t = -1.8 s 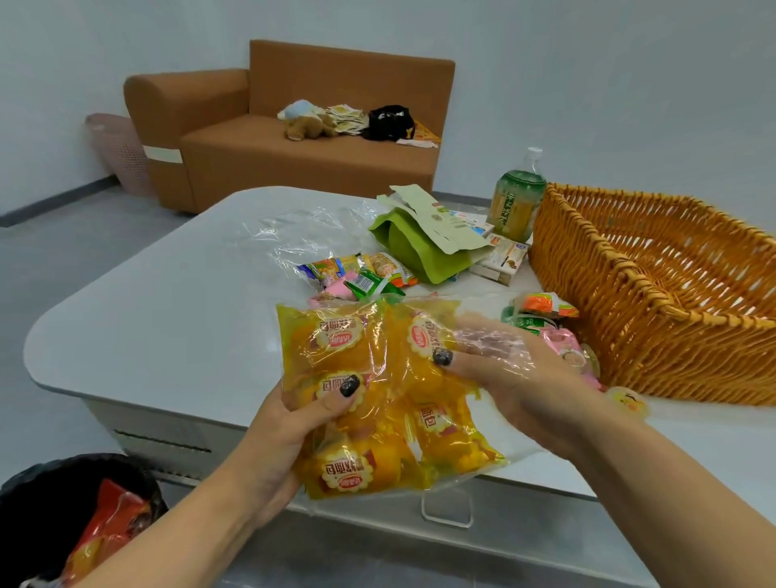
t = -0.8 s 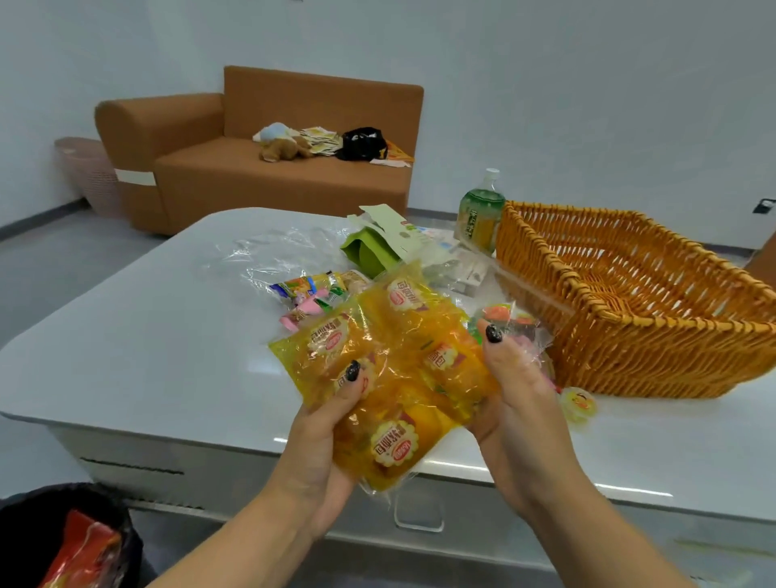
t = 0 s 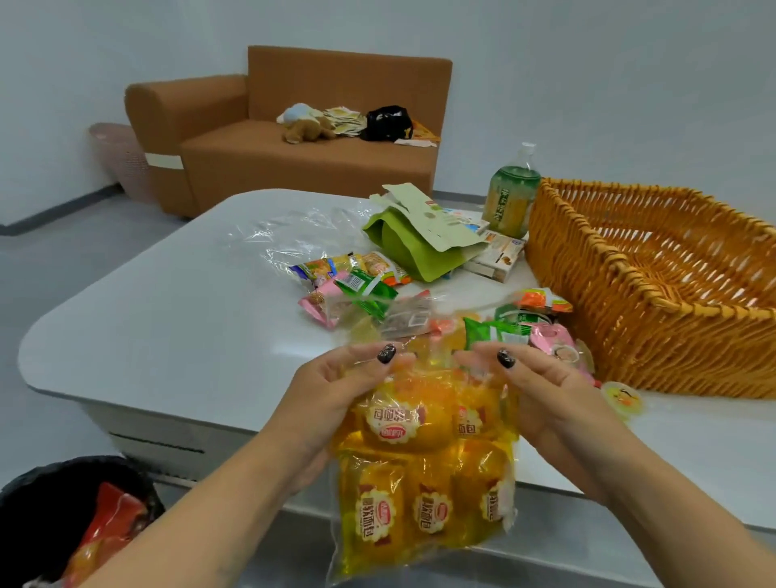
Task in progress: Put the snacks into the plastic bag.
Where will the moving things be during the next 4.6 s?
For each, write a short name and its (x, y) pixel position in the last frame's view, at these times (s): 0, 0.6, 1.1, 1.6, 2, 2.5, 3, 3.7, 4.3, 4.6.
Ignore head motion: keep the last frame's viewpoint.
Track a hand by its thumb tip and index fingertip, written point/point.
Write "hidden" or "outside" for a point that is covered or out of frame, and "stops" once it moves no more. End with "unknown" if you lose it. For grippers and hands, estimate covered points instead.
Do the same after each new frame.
clear bag of yellow bread snacks: (424, 449) (434, 422) (429, 396) (443, 381) (443, 392) (446, 391) (444, 393) (450, 406) (463, 432) (449, 445)
left hand: (395, 369)/(398, 351) (384, 340)/(407, 331) (380, 320)/(402, 309) (394, 306)/(407, 312) (392, 309)/(403, 305) (379, 316)/(400, 309) (364, 319)/(391, 332) (400, 354)/(361, 355) (395, 384)/(368, 387) (414, 334)/(393, 309)
right hand: (496, 355)/(468, 350) (501, 330)/(494, 338) (486, 324)/(470, 318) (500, 320)/(489, 323) (514, 317)/(493, 309) (517, 312)/(496, 292) (521, 315)/(511, 320) (513, 347)/(490, 319) (498, 364)/(482, 334) (478, 367)/(470, 342)

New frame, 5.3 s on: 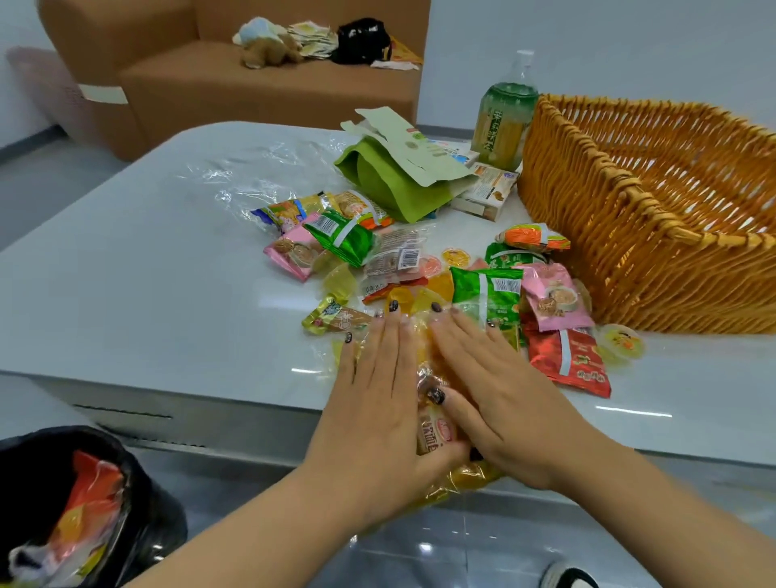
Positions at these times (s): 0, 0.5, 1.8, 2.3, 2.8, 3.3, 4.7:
clear bag of yellow bread snacks: (427, 412) (423, 398) (429, 436) (410, 399) (401, 382) (442, 369) (717, 54)
left hand: (473, 434)/(403, 313) (469, 437)/(348, 323) (365, 413)/(378, 398) (294, 327)/(321, 328) (280, 299)/(291, 287) (325, 298)/(346, 290) (530, 168)/(467, 49)
right hand: (436, 388)/(428, 318) (449, 403)/(467, 314) (487, 335)/(502, 309) (501, 345)/(476, 323) (538, 324)/(500, 309) (557, 290)/(550, 290) (704, 99)/(734, 31)

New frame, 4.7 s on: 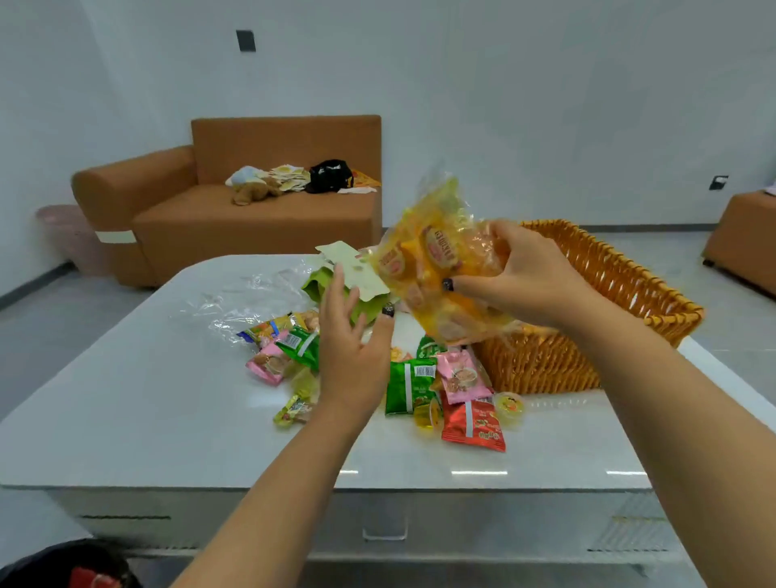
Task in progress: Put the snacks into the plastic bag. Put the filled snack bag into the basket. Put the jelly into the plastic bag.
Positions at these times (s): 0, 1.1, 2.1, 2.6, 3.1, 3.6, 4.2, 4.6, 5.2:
clear bag of yellow bread snacks: (439, 267) (516, 288) (504, 286) stops
clear plastic zip bag: (242, 303) (242, 303) (242, 303) (243, 298) (243, 292) (283, 259) (359, 379) (361, 430) (359, 495)
left hand: (383, 312)/(341, 259) (411, 362)/(401, 317) (332, 377)/(333, 342) (235, 323)/(219, 317) (227, 317)/(214, 313) (246, 289)/(234, 287) (260, 379)/(264, 359) (270, 387)/(279, 362) (277, 391)/(294, 401)
right hand: (446, 280)/(467, 241) (495, 284)/(519, 279) (418, 350)/(415, 332) (361, 371)/(350, 355) (356, 374)/(343, 360) (376, 380)/(366, 367) (444, 360)/(461, 343) (423, 391)/(428, 361) (404, 417)/(412, 406)

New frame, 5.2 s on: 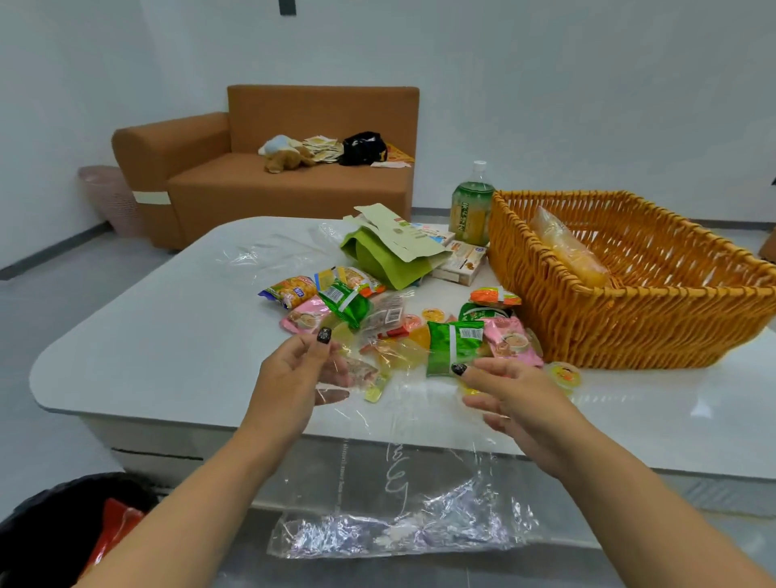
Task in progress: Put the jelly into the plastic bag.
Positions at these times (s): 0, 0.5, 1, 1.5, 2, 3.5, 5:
clear plastic zip bag: (400, 455) (366, 440) (401, 378) (423, 454) (429, 481) (384, 359) (365, 341)
pale yellow jelly cup: (561, 377) (561, 377) (561, 377) (561, 377) (561, 377) (553, 376) (507, 381)
orange jelly cup: (471, 380) (471, 380) (471, 380) (471, 380) (471, 380) (471, 380) (478, 356)
left hand: (324, 334)/(341, 347) (288, 331)/(301, 343) (318, 346)/(329, 365) (341, 347)/(361, 368) (388, 370)/(404, 380) (341, 429)/(296, 341) (330, 417)/(291, 314)
right hand: (456, 375)/(462, 368) (449, 380)/(449, 387) (486, 337)/(481, 339) (409, 460)/(378, 429) (346, 522)/(360, 396) (552, 389)/(546, 356) (479, 353)/(465, 347)

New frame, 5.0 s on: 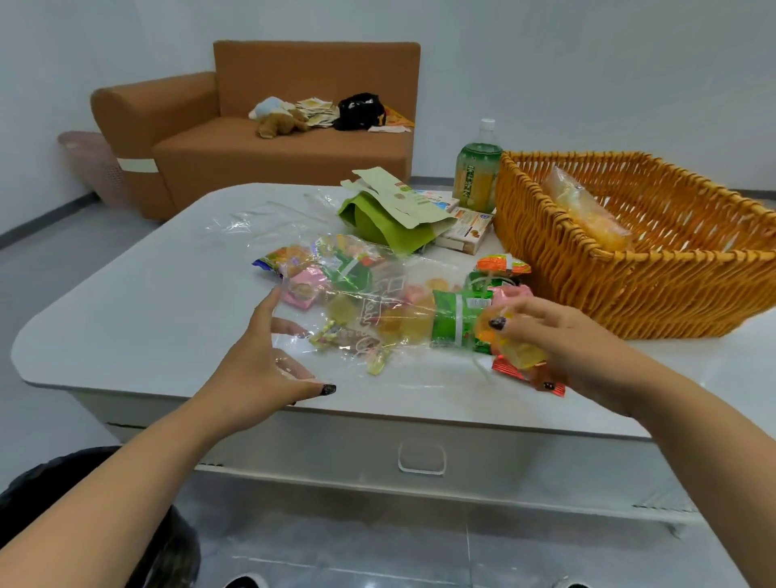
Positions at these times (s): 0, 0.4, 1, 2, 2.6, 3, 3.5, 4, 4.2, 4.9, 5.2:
clear plastic zip bag: (370, 309) (487, 385) (488, 435) (517, 455) (312, 306) (272, 294) (276, 296) (288, 300) (289, 301) (319, 325) (339, 335)
pale yellow jelly cup: (524, 352) (487, 391) (417, 438) (395, 465) (252, 358) (212, 334) (203, 327) (213, 333) (217, 333) (235, 342) (261, 345)
orange jelly cup: (492, 325) (448, 373) (384, 445) (385, 497) (266, 393) (231, 375) (218, 370) (225, 376) (230, 376) (241, 387) (263, 391)
orange jelly cup: (387, 322) (387, 322) (387, 322) (387, 322) (387, 322) (388, 317) (385, 318) (402, 335) (401, 335) (445, 270) (430, 292)
pale yellow jelly cup: (412, 326) (412, 326) (412, 326) (412, 326) (412, 326) hidden hidden hidden hidden hidden (472, 323)
left hand: (334, 390)/(289, 282) (428, 486)/(387, 331) (410, 404)/(435, 388) (431, 424)/(435, 407) (256, 304)/(277, 324) (198, 295)/(232, 308) (201, 282)/(228, 303) (210, 284)/(242, 306) (216, 286)/(245, 307) (231, 285)/(260, 310) (247, 288)/(289, 308)
right hand: (494, 322)/(478, 316) (445, 376)/(434, 363) (401, 455)/(372, 391) (397, 424)/(392, 417) (463, 310)/(447, 292) (379, 318)/(397, 295) (388, 330)/(397, 309) (398, 347)/(419, 334) (388, 331)/(407, 314) (457, 250)/(462, 256) (430, 279)/(411, 282)

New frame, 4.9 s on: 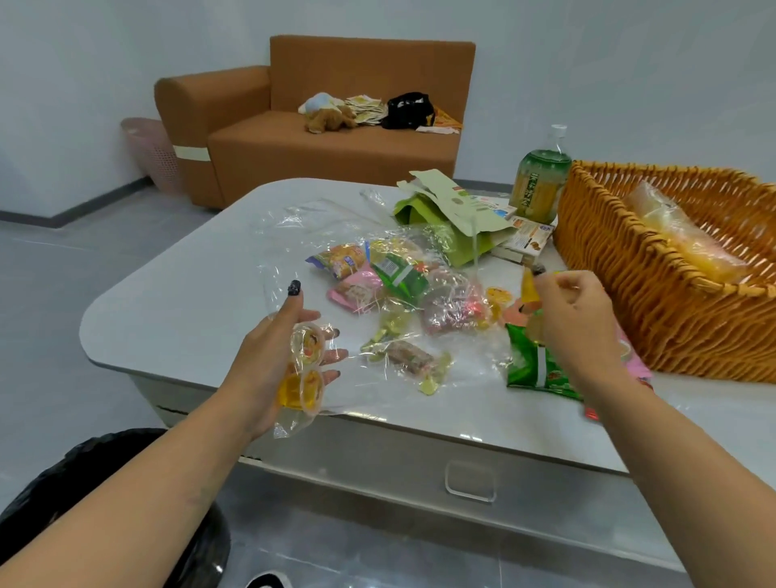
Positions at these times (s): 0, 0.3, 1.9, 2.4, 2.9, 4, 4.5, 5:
clear plastic zip bag: (382, 333) (406, 347) (512, 428) (514, 429) (508, 436) (386, 325) (372, 315) (374, 337)
pale yellow jelly cup: (306, 347) (334, 355) (425, 432) (431, 436) (422, 437) (318, 356) (307, 354) (299, 358)
orange jelly cup: (301, 392) (326, 400) (422, 482) (428, 487) (417, 486) (323, 393) (312, 390) (298, 406)
orange jelly cup: (530, 289) (527, 314) (420, 391) (427, 395) (422, 401) (312, 329) (299, 325) (294, 323)
pale yellow jelly cup: hidden (560, 350) (478, 373) (454, 358) (427, 364) (301, 310) (293, 305) (289, 286)
orange jelly cup: (498, 298) (498, 298) (498, 298) (498, 298) (498, 298) (496, 301) (484, 312) (540, 289)
left hand: (300, 285)/(322, 312) (321, 292)/(353, 312) (443, 382)/(437, 350) (449, 387)/(450, 357) (444, 388)/(452, 355) (312, 303)/(336, 318) (301, 296)/(323, 310) (301, 289)/(317, 291)
right hand: (537, 266)/(540, 273) (514, 298)/(493, 299) (479, 375)/(460, 358) (476, 367)/(445, 353) (487, 401)/(452, 373) (484, 312)/(490, 280) (461, 323)/(467, 290) (525, 286)/(526, 255)

